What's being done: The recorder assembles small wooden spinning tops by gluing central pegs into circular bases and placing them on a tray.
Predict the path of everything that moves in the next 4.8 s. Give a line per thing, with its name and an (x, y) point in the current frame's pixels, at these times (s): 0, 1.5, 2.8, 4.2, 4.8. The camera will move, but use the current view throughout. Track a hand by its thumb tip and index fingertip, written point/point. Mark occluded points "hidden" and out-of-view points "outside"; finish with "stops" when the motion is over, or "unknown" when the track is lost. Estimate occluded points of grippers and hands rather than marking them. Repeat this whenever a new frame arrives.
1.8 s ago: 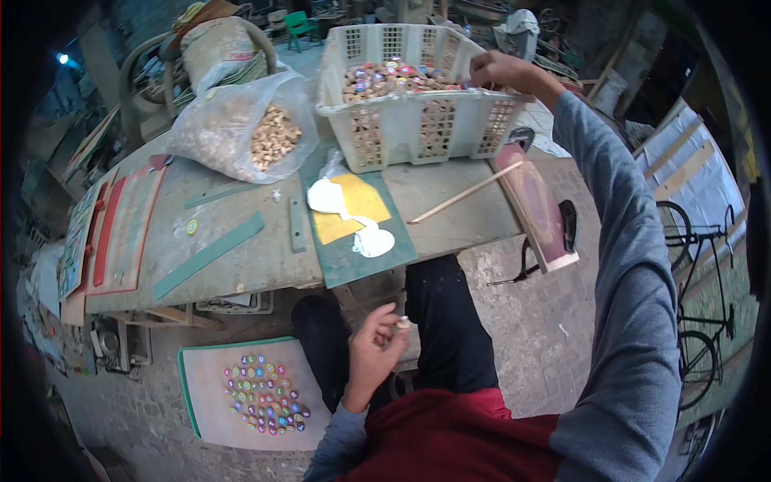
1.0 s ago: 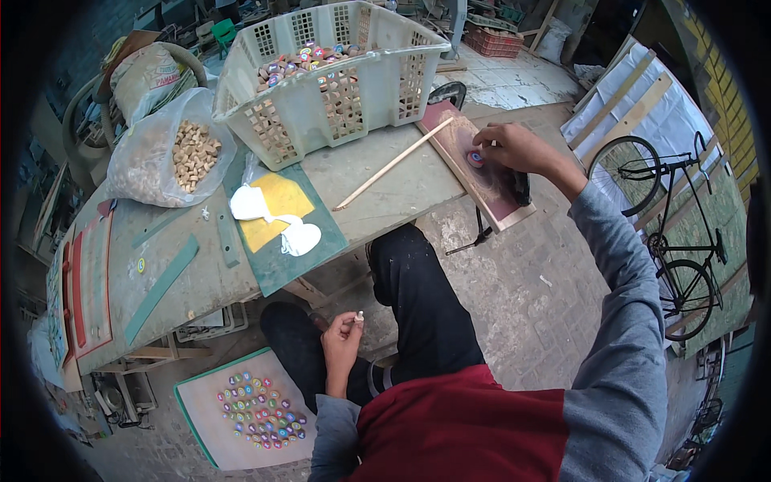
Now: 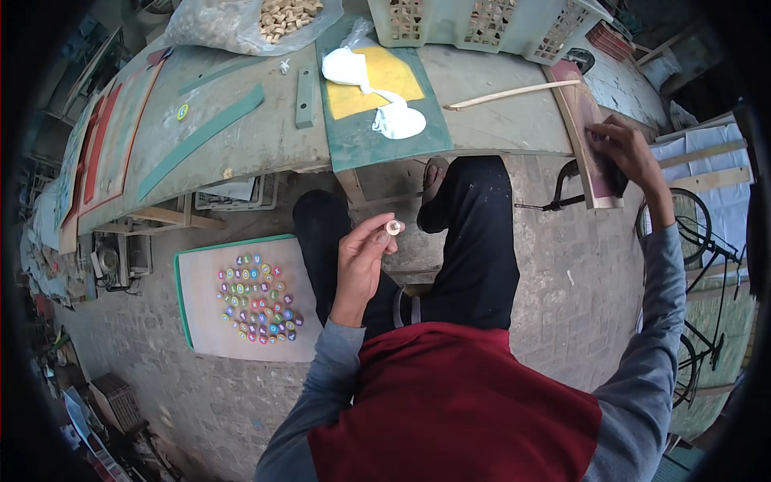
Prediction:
small wooden peg: (394, 227) (344, 126) (427, 213) hidden hidden
left hand: (382, 234)/(388, 213) (339, 141)/(329, 123) (423, 216)/(428, 205) (393, 193)/(396, 197) (388, 192)/(391, 197)
right hand: (598, 139)/(591, 124) (586, 104)/(585, 97) (581, 109)/(578, 99) (462, 221)/(462, 215) (456, 216)/(461, 211)

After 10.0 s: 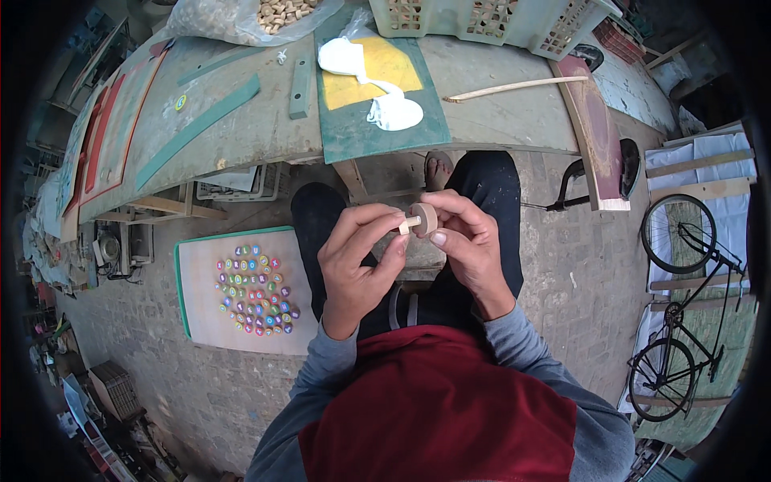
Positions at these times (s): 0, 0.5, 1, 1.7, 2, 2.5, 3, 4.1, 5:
pink and blue wooden disc: (424, 219) (423, 223) (421, 227) (383, 243) (317, 265) (257, 261) (261, 251) (261, 251) hidden
small wooden peg: (408, 224) (410, 228) (398, 234) (383, 241) (336, 272) hidden hidden hidden hidden
right hand: (431, 237)/(424, 195) (430, 242)/(425, 204) (429, 247)/(421, 207) (402, 256)/(408, 204) (445, 219)/(444, 189) (494, 191)/(494, 177) (490, 191)/(490, 181) (484, 194)/(482, 187) (493, 195)/(488, 186)

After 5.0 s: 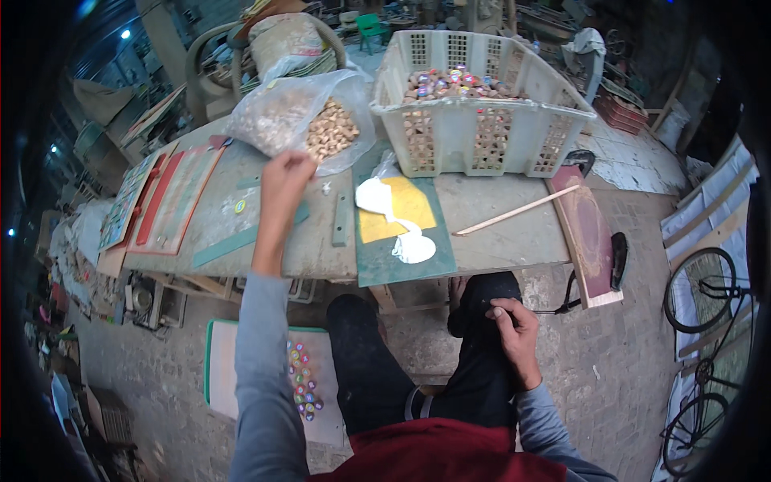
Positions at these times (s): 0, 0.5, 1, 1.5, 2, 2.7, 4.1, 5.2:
green-faced wooden disc: hidden hidden hidden hidden (559, 77) (588, 237) hidden hidden
small wooden peg: hidden (321, 211) (325, 213) (329, 209) (322, 211) (311, 209) (328, 210) (397, 251)
left hand: (312, 163)/(312, 160) (320, 219)/(320, 210) (326, 220)/(325, 211) (327, 217)/(327, 208) (319, 218)/(321, 210) (311, 215)/(312, 203) (324, 219)/(320, 203) (392, 267)/(394, 249)
right hand: (498, 308)/(493, 300) (502, 76)/(498, 72) (500, 126)/(505, 117) (487, 127)/(490, 116) (575, 69)/(551, 66) (596, 244)/(595, 233) (601, 250)/(598, 241) (596, 243)/(594, 234)

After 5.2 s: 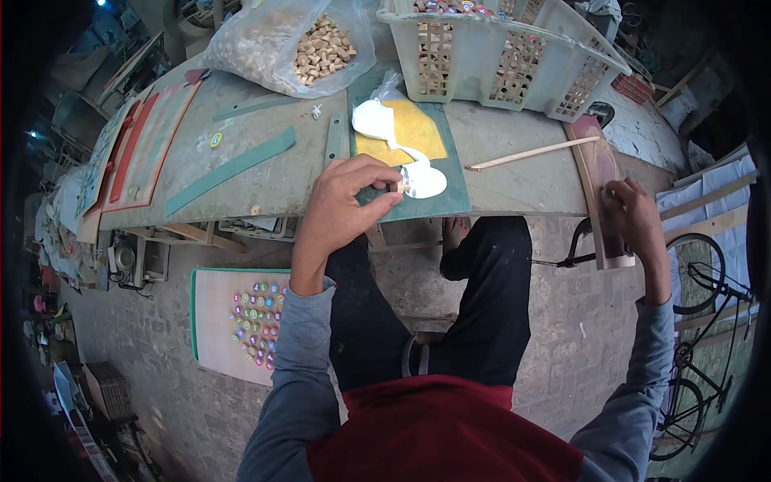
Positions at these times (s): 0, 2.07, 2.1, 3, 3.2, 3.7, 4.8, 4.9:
green-faced wooden disc: hidden (530, 257) (525, 261) (501, 275) (496, 273) (493, 277) (420, 295) (400, 308)
small wooden peg: (400, 184) (462, 250) (463, 251) (466, 263) (468, 264) (468, 269) (419, 287) (411, 298)
left hand: (394, 202)/(397, 182) (452, 267)/(447, 242) (453, 267)/(449, 242) (452, 273)/(457, 254) (460, 278)/(461, 257) (460, 282)/(463, 262) (430, 293)/(427, 249) (417, 306)/(419, 278)
right hand: (612, 201)/(610, 192) (542, 262)/(528, 224) (533, 268)/(520, 229) (495, 278)/(491, 236) (493, 276)/(487, 236) (485, 287)/(487, 248) (444, 300)/(452, 230) (434, 310)/(440, 236)

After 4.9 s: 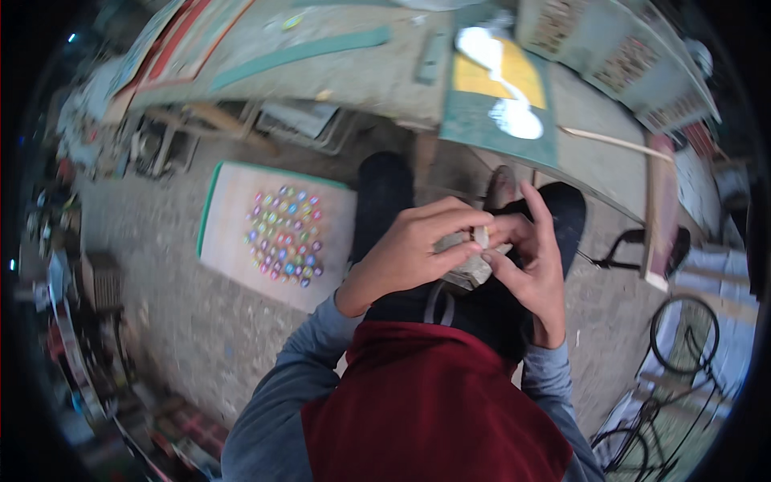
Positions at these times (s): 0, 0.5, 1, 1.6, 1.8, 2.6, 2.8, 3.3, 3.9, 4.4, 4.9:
green-faced wooden disc: (481, 237) (335, 223) (323, 204) (328, 204) (328, 205) (328, 205) (328, 205) (328, 205) hidden hidden hidden
left hand: (473, 246)/(486, 217) (339, 226)/(341, 217) (329, 209)/(324, 199) (334, 207)/(321, 197) (333, 208)/(320, 200) outside outside outside (429, 38)/(433, 35) (419, 37)/(421, 27) (419, 38)/(421, 30)
right hand: (487, 256)/(518, 182) (552, 229)/(559, 206) (558, 228)/(562, 213) (558, 226)/(559, 214) (558, 226)/(559, 215) (560, 206)/(558, 200) (563, 206)/(559, 200) (563, 206)/(559, 200) (663, 192)/(660, 177) (641, 54)/(641, 53) (638, 59)/(638, 59)

